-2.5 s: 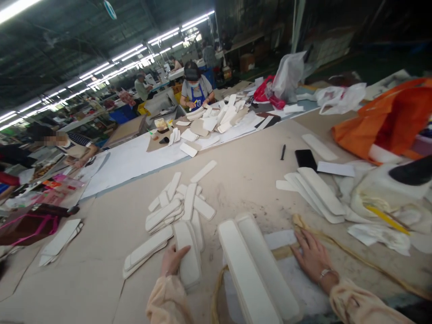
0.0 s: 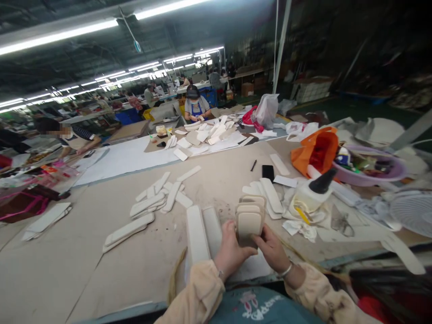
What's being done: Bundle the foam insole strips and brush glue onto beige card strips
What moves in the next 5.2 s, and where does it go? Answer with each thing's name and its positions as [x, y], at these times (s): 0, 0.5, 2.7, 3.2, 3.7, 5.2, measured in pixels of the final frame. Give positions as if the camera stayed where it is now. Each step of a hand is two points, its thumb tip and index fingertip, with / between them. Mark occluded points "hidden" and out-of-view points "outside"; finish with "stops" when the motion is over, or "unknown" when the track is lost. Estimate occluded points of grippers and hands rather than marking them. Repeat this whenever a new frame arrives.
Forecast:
bunch of white foam insole strips: [250, 221] [247, 235] hidden hidden hidden hidden
bunch of white foam insole strips: [147, 205] [147, 205] hidden [154, 207] [155, 209] [246, 245]
right hand: [253, 235]/[249, 226] [250, 234]/[248, 230] [245, 245]/[243, 230] [244, 243]/[244, 231] [242, 242]/[242, 230] [316, 207]/[311, 205]

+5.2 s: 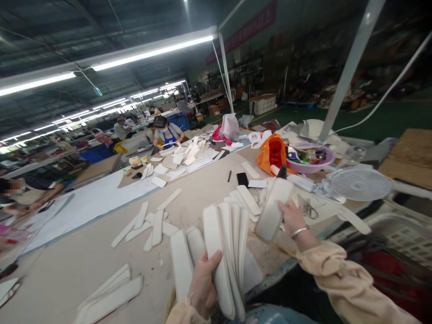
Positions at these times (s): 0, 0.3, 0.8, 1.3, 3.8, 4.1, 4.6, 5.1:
bunch of white foam insole strips: [225, 257] [239, 259] [203, 263] [203, 263] hidden hidden hidden hidden
bunch of white foam insole strips: [158, 227] [158, 227] [158, 227] [158, 227] hidden [160, 218] [158, 213] [168, 207]
single foam insole strip: [273, 209] [257, 219] [233, 233] [243, 243] hidden hidden hidden hidden
left hand: [221, 252]/[220, 244] [233, 249]/[229, 245] [197, 263]/[188, 251] [191, 276]/[176, 266] unknown
right hand: [273, 202]/[271, 201] [246, 233]/[236, 237] [246, 247]/[236, 226] [243, 243]/[241, 235] [232, 253]/[233, 240] [232, 253]/[232, 239] [232, 253]/[232, 239] [231, 230]/[227, 218]

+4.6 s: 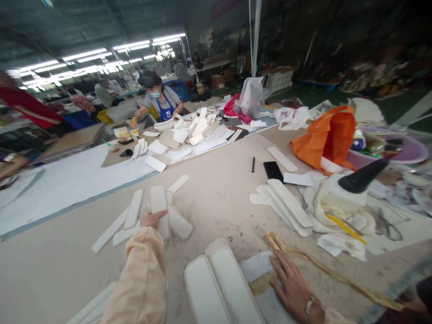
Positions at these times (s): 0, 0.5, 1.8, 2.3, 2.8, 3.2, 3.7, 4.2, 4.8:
bunch of white foam insole strips: [159, 209] [195, 252] [309, 266] [365, 323] outside outside hidden hidden hidden
stack of white foam insole strips: [221, 288] [221, 288] [221, 288] [221, 288] [221, 288] [236, 311] outside outside outside
left hand: [169, 210]/[161, 213] [228, 289]/[211, 250] outside outside/[338, 298] outside/[309, 293] outside outside outside outside
right hand: [274, 282]/[272, 260] [292, 262]/[279, 238] [322, 293]/[307, 274] [339, 323]/[323, 290] [343, 323]/[319, 277] outside/[262, 281] [261, 316]/[246, 275] [252, 323]/[241, 280] outside/[239, 286]

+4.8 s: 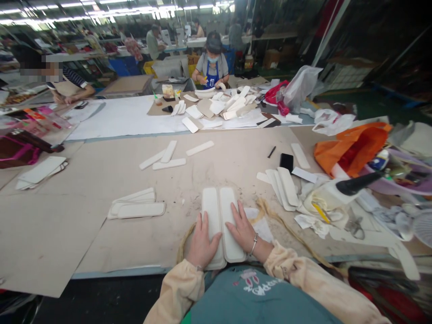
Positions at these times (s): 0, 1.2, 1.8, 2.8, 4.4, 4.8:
tan fabric tie strip: [259, 214] [247, 217] [249, 219] [196, 217] [196, 234] [210, 222]
left hand: [217, 232]/[204, 214] [172, 234]/[174, 229] [172, 221]/[173, 213] [187, 212]/[190, 210] [202, 220]/[201, 228] [206, 224]/[209, 231]
right hand: [229, 223]/[232, 204] [266, 203]/[263, 206] [287, 225]/[287, 228] [207, 214]/[204, 218] [211, 223]/[197, 220] [207, 219]/[203, 218]

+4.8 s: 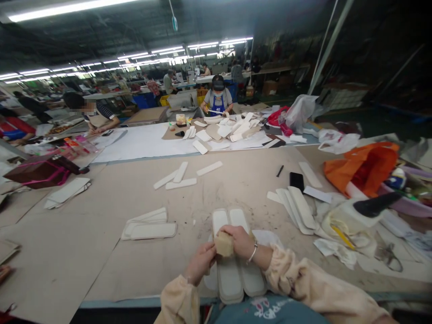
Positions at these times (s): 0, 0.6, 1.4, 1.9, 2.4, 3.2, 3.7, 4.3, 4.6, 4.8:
tan fabric tie strip: [223, 244] [213, 248] [220, 248] [221, 249] [223, 250] [233, 244] [236, 241] [226, 249] [217, 238] [210, 238]
left hand: [221, 246]/[224, 254] [223, 251]/[216, 264] [217, 248]/[216, 258] [205, 252]/[211, 251] [204, 251]/[208, 240] [192, 240]/[189, 236] [204, 231]/[206, 222] [227, 230]/[223, 240] [191, 226]/[193, 221] [186, 235]/[185, 230]
right hand: [222, 241]/[217, 239] [225, 251]/[213, 247] [219, 251]/[214, 245] [230, 245]/[229, 253] [238, 249]/[234, 254] [258, 234]/[264, 244] unknown

